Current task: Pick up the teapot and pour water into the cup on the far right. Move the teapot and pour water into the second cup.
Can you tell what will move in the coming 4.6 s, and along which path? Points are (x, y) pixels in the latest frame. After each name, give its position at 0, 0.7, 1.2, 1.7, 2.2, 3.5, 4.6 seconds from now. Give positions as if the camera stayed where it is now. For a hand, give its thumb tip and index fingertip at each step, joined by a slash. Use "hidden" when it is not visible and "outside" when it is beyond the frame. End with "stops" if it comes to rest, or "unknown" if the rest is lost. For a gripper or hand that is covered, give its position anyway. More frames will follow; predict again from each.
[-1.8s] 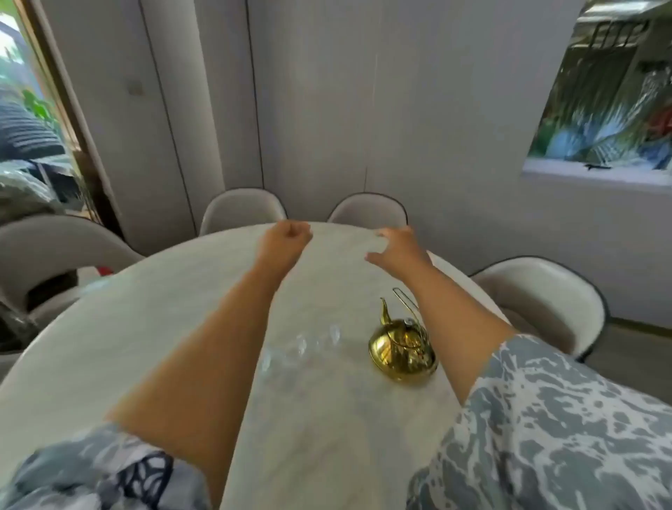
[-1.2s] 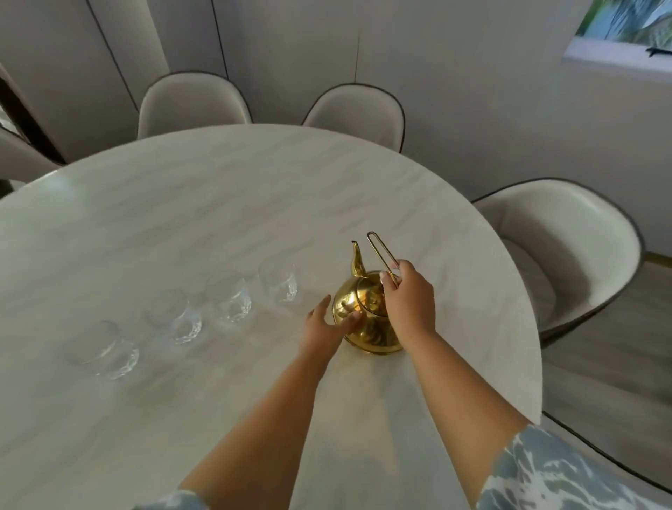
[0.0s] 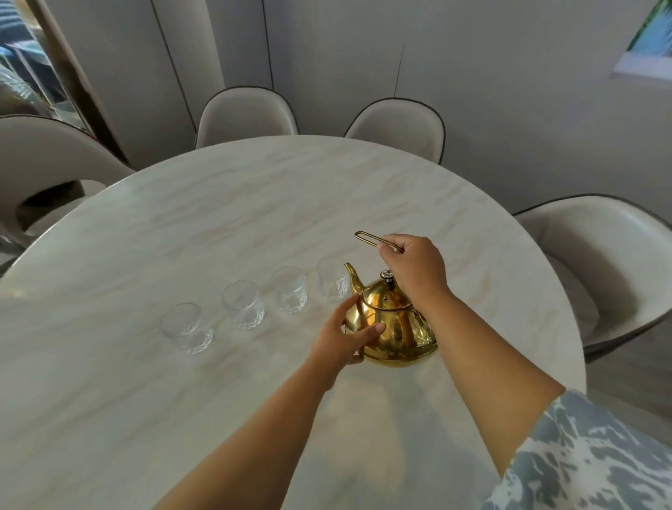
gold metal teapot: (392, 321) (386, 316) (383, 312) (384, 314) (384, 313) (386, 312) (354, 338)
left hand: (386, 323)/(363, 294) (379, 316)/(357, 297) (376, 311)/(353, 294) (374, 313)/(352, 296) (373, 311)/(352, 296) (372, 308)/(355, 295) (349, 338)/(327, 306)
right hand: (385, 239)/(384, 234) (366, 234)/(363, 230) (362, 229)/(358, 228) (362, 230)/(357, 235) (359, 231)/(355, 236) (363, 228)/(367, 239) (342, 253)/(339, 239)

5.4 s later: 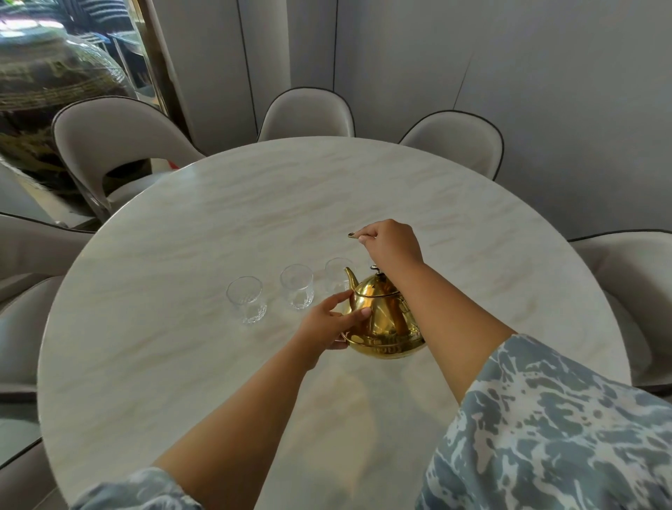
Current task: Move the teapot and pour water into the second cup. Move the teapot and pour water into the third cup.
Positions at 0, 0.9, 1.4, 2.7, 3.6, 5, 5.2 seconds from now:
gold metal teapot: (383, 314) (386, 309) (391, 305) (393, 306) (382, 323) (346, 312) (347, 313)
left hand: (371, 310)/(355, 294) (372, 302)/(355, 288) (377, 297)/(361, 285) (378, 298)/(361, 286) (375, 325)/(356, 297) (327, 307)/(314, 295) (327, 308)/(314, 296)
right hand: (365, 233)/(360, 231) (359, 225)/(356, 227) (363, 221)/(359, 222) (361, 223)/(357, 223) (374, 243)/(369, 238) (307, 232)/(302, 235) (305, 233)/(302, 235)

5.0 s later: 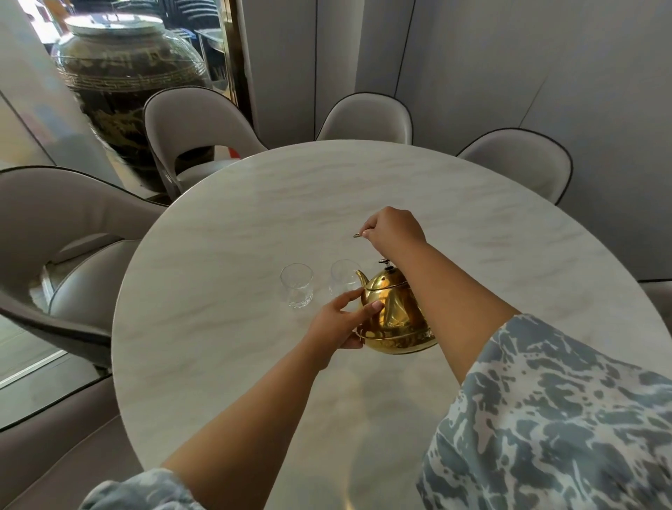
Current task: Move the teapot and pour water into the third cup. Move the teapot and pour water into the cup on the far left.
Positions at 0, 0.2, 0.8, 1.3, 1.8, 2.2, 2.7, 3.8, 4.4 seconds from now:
gold metal teapot: (396, 310) (396, 311) (397, 310) (398, 310) (397, 308) (399, 308) (384, 323) (343, 311) (347, 309)
left hand: (380, 301)/(366, 289) (380, 302)/(365, 290) (382, 300)/(367, 288) (382, 300)/(367, 287) (379, 297)/(366, 286) (381, 298)/(367, 286) (377, 319)/(358, 294) (324, 304)/(311, 291) (325, 302)/(314, 291)
right hand: (368, 228)/(363, 231) (367, 229)/(363, 231) (367, 229)/(362, 230) (367, 229)/(361, 230) (366, 229)/(362, 229) (365, 230)/(364, 229) (378, 239)/(372, 235) (308, 231)/(303, 235) (312, 232)/(304, 235)

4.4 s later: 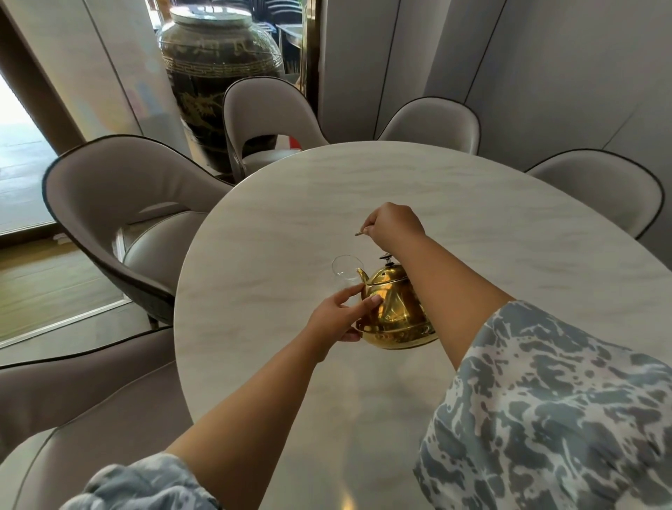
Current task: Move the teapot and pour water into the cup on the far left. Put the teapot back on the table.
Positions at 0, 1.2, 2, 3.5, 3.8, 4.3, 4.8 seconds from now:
gold metal teapot: (396, 306) (396, 303) (395, 301) (525, 379) (558, 386) (558, 374) (551, 370)
left hand: (378, 294)/(366, 283) (378, 290)/(366, 279) (376, 287)/(367, 279) (502, 357)/(476, 338) (534, 371)/(513, 353) (538, 363)/(517, 344) (510, 353)/(500, 341)
right hand: (373, 226)/(364, 227) (365, 224)/(367, 223) (365, 224)/(368, 222) (560, 319)/(564, 345) (596, 338)/(601, 359) (597, 334)/(596, 354) (599, 327)/(613, 318)

